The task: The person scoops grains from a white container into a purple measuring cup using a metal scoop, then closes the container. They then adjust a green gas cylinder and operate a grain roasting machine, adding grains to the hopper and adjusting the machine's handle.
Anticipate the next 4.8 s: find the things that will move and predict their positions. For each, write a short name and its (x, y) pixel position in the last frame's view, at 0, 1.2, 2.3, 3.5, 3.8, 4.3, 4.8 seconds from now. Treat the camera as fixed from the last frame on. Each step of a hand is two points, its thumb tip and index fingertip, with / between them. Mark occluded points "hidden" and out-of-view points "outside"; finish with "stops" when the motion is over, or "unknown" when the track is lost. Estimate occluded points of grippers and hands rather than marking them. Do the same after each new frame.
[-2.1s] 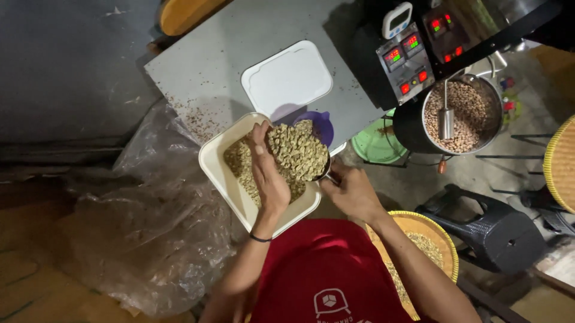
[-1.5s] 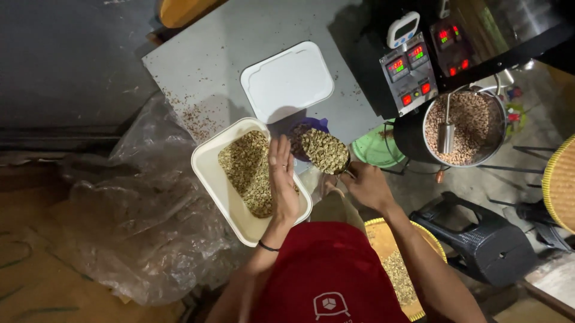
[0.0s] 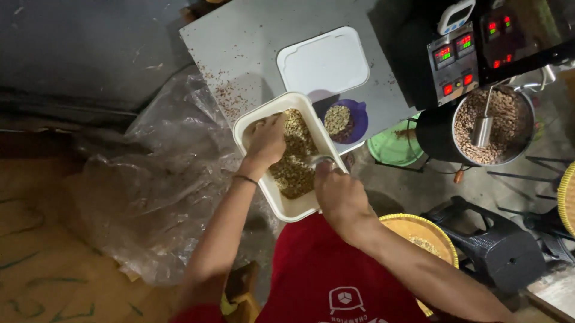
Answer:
metal scoop: (313, 163) (296, 161) (298, 157) (309, 157) (332, 142) (364, 126) (353, 122)
left hand: (279, 135)/(285, 117) (288, 139)/(286, 131) (271, 150)/(280, 132) (265, 158)/(267, 131) (292, 132)/(292, 105) (323, 101)/(321, 82) (332, 69)/(323, 62)
right hand: (332, 188)/(329, 172) (300, 168)/(308, 165) (319, 177)/(322, 186) (335, 183)/(335, 188) (358, 172)/(356, 168) (386, 153)/(384, 159) (374, 141)/(375, 149)

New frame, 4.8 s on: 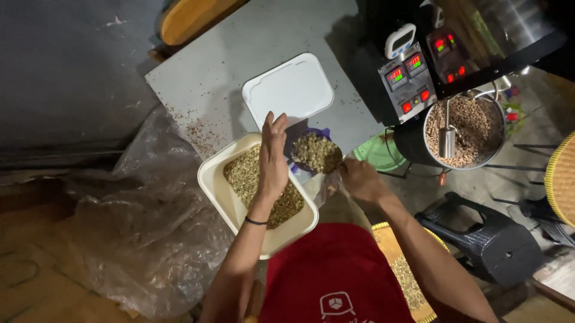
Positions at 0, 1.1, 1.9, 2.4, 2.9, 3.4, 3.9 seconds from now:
metal scoop: (320, 154) (291, 179) (271, 194) (271, 187) (269, 205) (272, 210) (279, 203)
left hand: (273, 130)/(271, 115) (219, 166)/(226, 162) (245, 174)/(241, 176) (249, 182)/(250, 180) (228, 220)/(243, 203) (210, 226)/(223, 203) (219, 208)/(231, 180)
right hand: (342, 172)/(345, 178) (329, 206)/(331, 197) (286, 208)/(294, 210) (276, 202)/(286, 205) (286, 223)/(287, 222) (300, 230)/(298, 232) (312, 225)/(307, 224)

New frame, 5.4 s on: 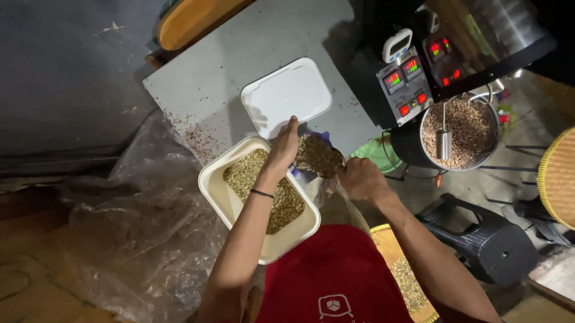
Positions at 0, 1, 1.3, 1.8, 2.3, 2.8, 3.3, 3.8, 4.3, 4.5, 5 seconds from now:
metal scoop: (321, 157) (322, 151) (322, 157) (279, 208) (269, 197) (275, 203) (279, 204) (307, 187) (333, 163) (332, 158) (339, 157)
left hand: (293, 115)/(292, 122) (254, 162)/(268, 155) (244, 177)/(245, 170) (245, 175)/(246, 169) (259, 187)/(255, 199) (236, 199)/(247, 201) (233, 216)/(243, 197) (272, 202)/(273, 176) (300, 163)/(295, 146) (299, 157)/(289, 142) (297, 167)/(287, 142)
right hand: (345, 173)/(349, 176) (348, 156)/(356, 166) (343, 163)/(353, 170) (300, 224)/(303, 227) (279, 211)/(289, 215) (300, 221)/(300, 214) (310, 226)/(305, 220) (335, 212)/(328, 214) (355, 174)/(367, 191) (356, 168)/(368, 180) (354, 160)/(369, 171)

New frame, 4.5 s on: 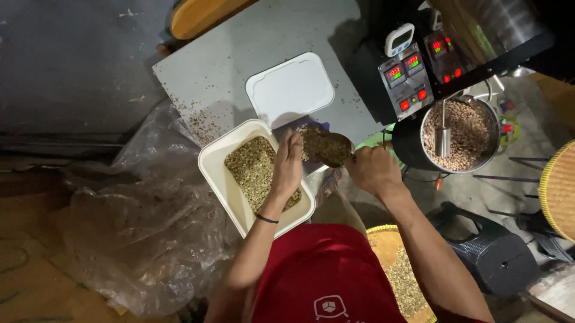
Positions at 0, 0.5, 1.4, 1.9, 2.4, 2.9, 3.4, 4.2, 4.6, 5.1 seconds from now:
metal scoop: (330, 148) (336, 145) (334, 134) (279, 190) (266, 188) (254, 182) (270, 187) (326, 153) (328, 150) (328, 147)
left hand: (297, 142)/(289, 129) (295, 152)/(286, 129) (241, 164)/(236, 154) (232, 175)/(222, 164) (244, 157)/(241, 157) (238, 165)/(245, 170) (211, 164)/(224, 161) (288, 116)/(292, 113) (304, 114)/(304, 114) (309, 113)/(313, 122)
right hand: (353, 159)/(364, 171) (351, 149)/(365, 161) (357, 170)/(359, 161) (291, 208)/(297, 209) (275, 206)/(280, 210) (269, 195)/(273, 192) (296, 205)/(294, 198) (350, 176)/(348, 176) (347, 169)/(355, 184) (348, 164)/(363, 179)

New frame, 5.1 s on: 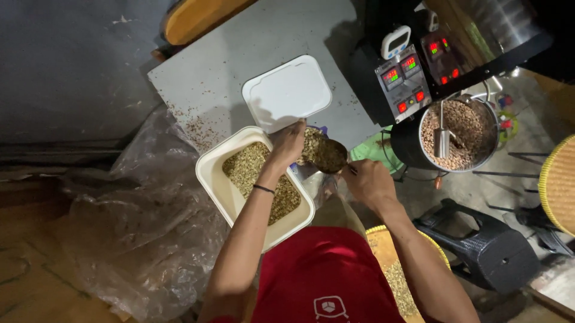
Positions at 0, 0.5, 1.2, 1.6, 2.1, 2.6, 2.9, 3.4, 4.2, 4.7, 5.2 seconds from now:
metal scoop: (326, 153) (336, 159) (336, 161) (338, 159) (331, 152) (261, 194) (261, 188) (261, 178) (266, 186) stops
left hand: (306, 120)/(310, 128) (314, 126)/(311, 135) (311, 122)/(310, 129) (308, 125)/(306, 128) (278, 132)/(286, 129) (233, 177)/(242, 175) (235, 199)/(242, 186) (254, 207)/(258, 200) (275, 103)/(273, 100) (268, 113)/(260, 113) (271, 95)/(259, 102)
right hand: (347, 169)/(361, 185) (355, 171)/(369, 189) (355, 171)/(365, 190) (356, 171)/(364, 181) (352, 174)/(357, 167) (273, 215)/(282, 213) (265, 201)/(273, 204) (274, 194)/(276, 200) (283, 81)/(280, 76) (306, 93)/(312, 78) (309, 87)/(319, 79)

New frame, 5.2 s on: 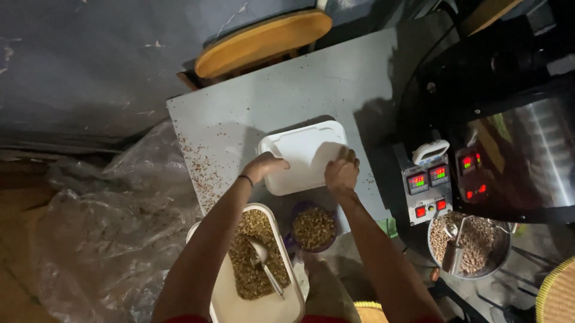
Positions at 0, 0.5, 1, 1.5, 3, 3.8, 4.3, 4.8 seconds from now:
white plastic lid: (304, 157) (278, 161) (244, 256) (247, 283) (253, 273) (248, 271) (245, 275) (245, 275)
left hand: (291, 165)/(276, 163) (223, 163)/(214, 152) (176, 237)/(177, 217) (188, 261)/(186, 239) (253, 209)/(254, 213) (195, 217)/(202, 224) (192, 261)/(191, 262) outside
right hand: (332, 162)/(344, 155) (336, 189)/(340, 170) outside outside (251, 220)/(265, 213) (269, 286)/(289, 288) (272, 283)/(295, 284) (273, 285)/(295, 283)

